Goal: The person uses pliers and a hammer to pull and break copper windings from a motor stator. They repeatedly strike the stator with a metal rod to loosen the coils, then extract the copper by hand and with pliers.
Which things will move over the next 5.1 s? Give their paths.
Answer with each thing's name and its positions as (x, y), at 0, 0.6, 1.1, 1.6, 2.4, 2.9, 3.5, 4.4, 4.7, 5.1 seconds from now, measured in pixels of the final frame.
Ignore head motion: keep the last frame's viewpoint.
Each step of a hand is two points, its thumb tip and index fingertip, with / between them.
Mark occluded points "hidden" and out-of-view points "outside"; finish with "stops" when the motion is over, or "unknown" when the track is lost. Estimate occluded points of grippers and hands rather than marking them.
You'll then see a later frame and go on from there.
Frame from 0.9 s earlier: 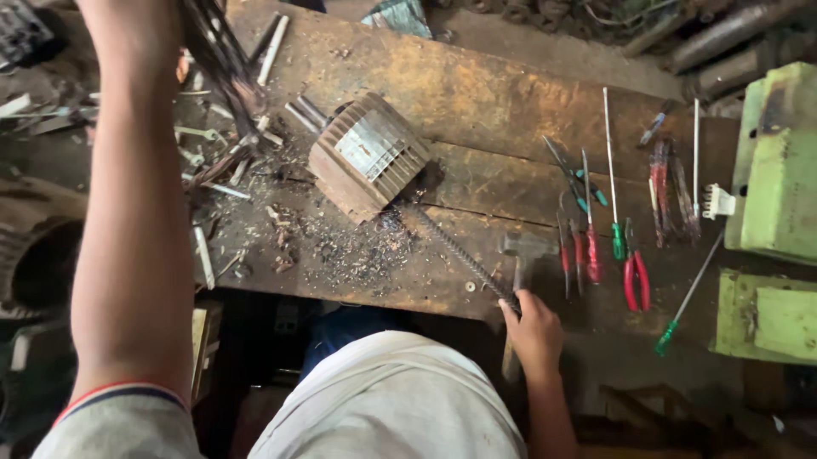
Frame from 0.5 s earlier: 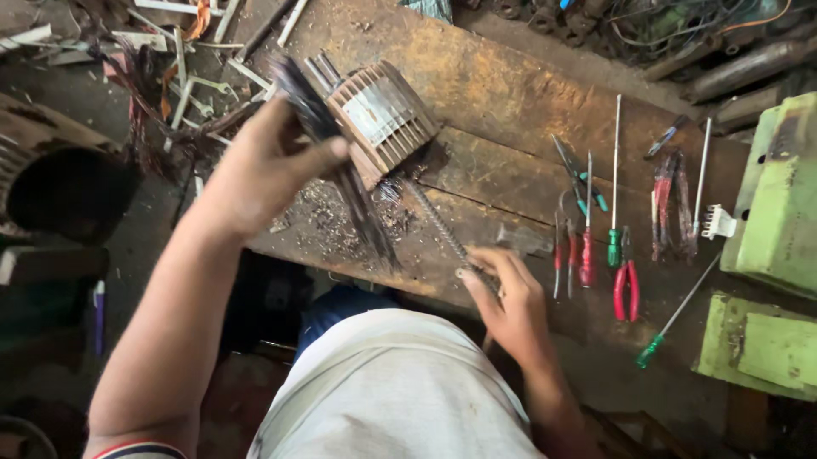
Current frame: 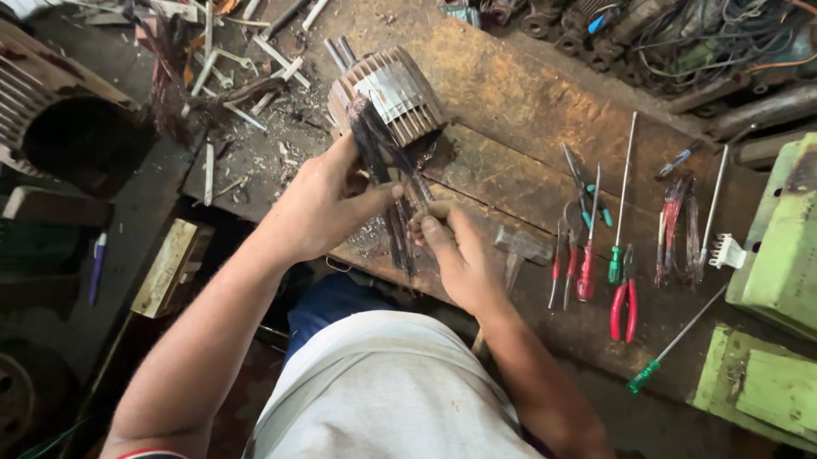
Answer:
long dark copper wire bundle: (387, 172) (371, 170) (468, 204) (649, 298) (457, 244) (375, 241) (346, 199) (213, 38) (214, 77) (214, 77)
looped copper wire bundle: hidden hidden (301, 146) (295, 175) (339, 198) (339, 198) (339, 198) (339, 198) (339, 198) (363, 206)
left hand: (393, 192)/(383, 150) (359, 188)/(361, 150) (301, 151)/(296, 138) (303, 208)/(320, 182) (440, 218)/(431, 172) (300, 160)/(343, 180) (242, 100)/(289, 147) (204, 54)/(191, 31) (314, 202)/(321, 195) (369, 235)/(374, 226)
right hand: (427, 224)/(418, 220) (391, 210)/(392, 194) (474, 224)/(465, 212) (636, 322)/(621, 316) (493, 271)/(475, 264) (377, 311)/(398, 225) (433, 196)/(393, 220) (397, 292)/(405, 279) (393, 298)/(404, 285) (396, 287)/(401, 277)

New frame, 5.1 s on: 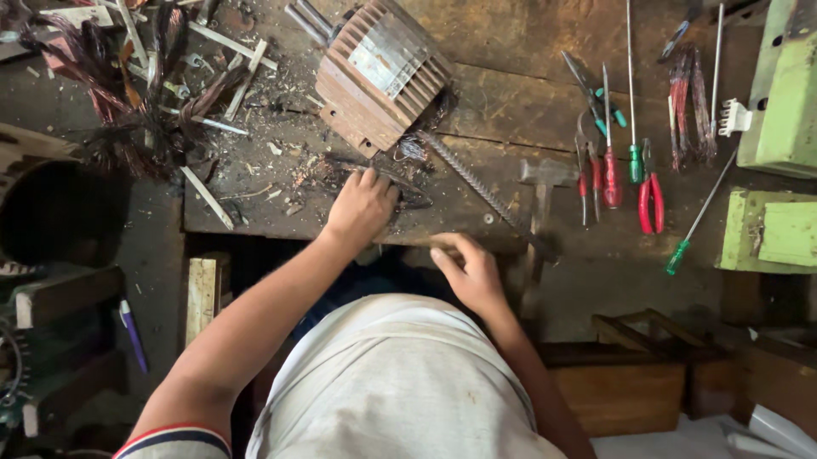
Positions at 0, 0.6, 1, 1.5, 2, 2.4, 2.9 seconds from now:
looped copper wire bundle: (377, 181) (419, 199) (502, 230) (580, 242) (475, 210) (468, 244) (394, 308)
small copper wire bundle: hidden hidden (409, 202) (403, 183) (441, 221) hidden hidden
left hand: (384, 206)/(386, 194) (404, 225)/(399, 210) (419, 212)/(409, 204) (405, 193)/(404, 178) (442, 147)/(449, 155) (418, 169)/(429, 179) (350, 249)/(350, 280)
right hand: (434, 251)/(433, 239) (412, 221)/(406, 213) (502, 210)/(491, 213) (565, 227)/(553, 225) (503, 244)/(499, 235) (489, 221)/(481, 199) (417, 216)/(400, 252)

